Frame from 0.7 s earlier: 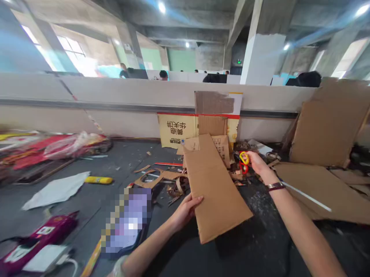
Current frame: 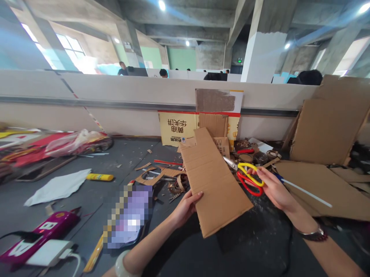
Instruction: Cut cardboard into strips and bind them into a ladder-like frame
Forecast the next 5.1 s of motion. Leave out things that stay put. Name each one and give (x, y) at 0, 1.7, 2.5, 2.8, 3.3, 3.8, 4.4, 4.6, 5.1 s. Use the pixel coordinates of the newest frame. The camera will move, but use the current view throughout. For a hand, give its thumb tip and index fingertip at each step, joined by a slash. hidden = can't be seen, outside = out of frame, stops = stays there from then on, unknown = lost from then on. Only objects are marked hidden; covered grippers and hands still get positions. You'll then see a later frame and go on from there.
notched brown cardboard sheet: (212, 182) (196, 165) (196, 165) (198, 165) (196, 160) (195, 159) (194, 158) (195, 158) (196, 165)
scissors with yellow and red handles: (244, 175) (273, 207) (270, 210) (269, 209) (268, 210) (267, 211) (266, 212) stops
left hand: (202, 194)/(205, 188) (199, 189)/(198, 185) (199, 190)/(198, 185) stops
right hand: (259, 171)/(254, 171) (270, 212)/(269, 214) (258, 213)/(269, 216) (257, 212)/(268, 215) (258, 211)/(265, 215) (258, 212)/(264, 216) (256, 210)/(263, 216) stops

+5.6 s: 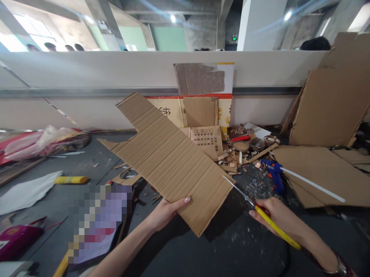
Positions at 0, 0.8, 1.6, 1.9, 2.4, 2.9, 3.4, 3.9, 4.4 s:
notched brown cardboard sheet: (175, 163) (173, 163) (178, 166) (175, 164) (175, 167) (175, 166) (170, 164) (185, 168) (180, 170)
left hand: (188, 198)/(190, 185) (191, 206)/(190, 187) (191, 203)/(191, 189) (194, 207)/(195, 193) (195, 211)/(199, 199) (193, 210)/(196, 195) (193, 209)/(196, 195) (187, 194)/(190, 191) (196, 210)/(199, 207)
right hand: (250, 213)/(264, 221) (251, 214)/(262, 223) (249, 210)/(263, 219) (252, 212)/(261, 220) (248, 212)/(259, 219) (249, 211)/(260, 218) (248, 210)/(261, 219) (249, 210)/(259, 215) (253, 213)/(257, 218)

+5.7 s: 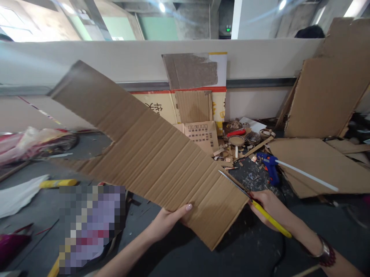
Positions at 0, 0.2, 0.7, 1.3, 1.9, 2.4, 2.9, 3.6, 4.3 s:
notched brown cardboard sheet: (161, 165) (168, 165) (176, 169) (185, 173) (176, 174) (177, 172) (176, 170) (187, 180) (192, 185)
left hand: (189, 205)/(192, 198) (188, 204)/(192, 200) (196, 212)/(197, 214) (194, 213)/(199, 213) (198, 216)/(200, 229) (197, 217)/(197, 225) (198, 216)/(195, 229) (184, 196)/(183, 188) (187, 206)/(193, 198)
right hand: (249, 203)/(251, 209) (246, 203)/(253, 210) (250, 207)/(251, 210) (252, 210)/(249, 208) (253, 210)/(250, 207) (254, 209)/(251, 209) (254, 208)/(253, 210) (248, 208)/(247, 206) (249, 205)/(252, 211)

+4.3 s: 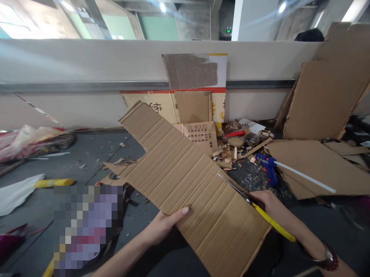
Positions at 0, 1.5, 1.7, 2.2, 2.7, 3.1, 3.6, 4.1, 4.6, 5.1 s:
notched brown cardboard sheet: (191, 185) (197, 191) (192, 189) (181, 184) (186, 184) (180, 186) (185, 186) (194, 191) (188, 186) (196, 187)
left hand: (186, 207)/(191, 199) (192, 215)/(192, 220) (194, 217)/(192, 221) (194, 216)/(185, 222) (194, 215)/(186, 222) (195, 215)/(187, 223) (195, 215)/(187, 221) (193, 215)/(189, 221) (194, 214)/(187, 220) (182, 193)/(185, 199)
right hand: (248, 206)/(250, 212) (248, 209)/(253, 217) (248, 214)/(253, 220) (248, 211)/(248, 216) (248, 210)/(249, 215) (248, 213)/(250, 216) (247, 211)/(251, 215) (248, 207)/(249, 213) (250, 207)/(250, 214) (246, 207)/(248, 213)

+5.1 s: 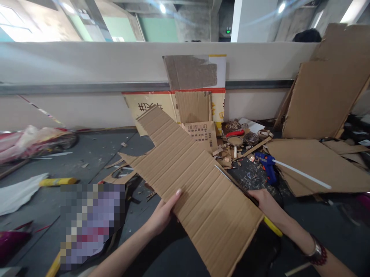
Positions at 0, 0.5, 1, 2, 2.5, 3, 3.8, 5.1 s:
notched brown cardboard sheet: (197, 185) (196, 189) (193, 193) (195, 187) (201, 193) (204, 201) (210, 197) (219, 209)
left hand: (182, 190)/(186, 196) (189, 202)/(187, 205) (195, 211)/(193, 213) (194, 210)/(192, 214) (185, 195)/(182, 198) (195, 208)/(192, 211) (181, 192)/(183, 190) (185, 200)/(188, 195)

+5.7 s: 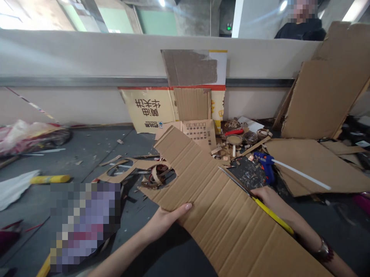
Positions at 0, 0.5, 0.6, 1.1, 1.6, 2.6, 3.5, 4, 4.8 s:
notched brown cardboard sheet: (227, 219) (228, 221) (228, 221) (228, 221) (233, 227) (237, 229) (232, 248) (232, 250) (233, 251)
scissors with yellow and red handles: (257, 201) (257, 203) (257, 202) (253, 199) (256, 204) (259, 198) (251, 210) (247, 209) (246, 209)
left hand: (189, 204)/(190, 195) (191, 207)/(193, 196) (191, 206)/(193, 195) (189, 203)/(190, 192) (197, 215)/(200, 204) (161, 179)/(184, 185) (194, 208)/(192, 217) (194, 209)/(191, 219) (192, 205)/(193, 213)
right hand: (247, 204)/(249, 209) (248, 200)/(249, 207) (248, 199)/(249, 207) (245, 200)/(246, 205) (246, 201)/(251, 206) (251, 203)/(257, 209) (247, 209)/(255, 217) (241, 209)/(250, 214) (242, 208)/(252, 213)

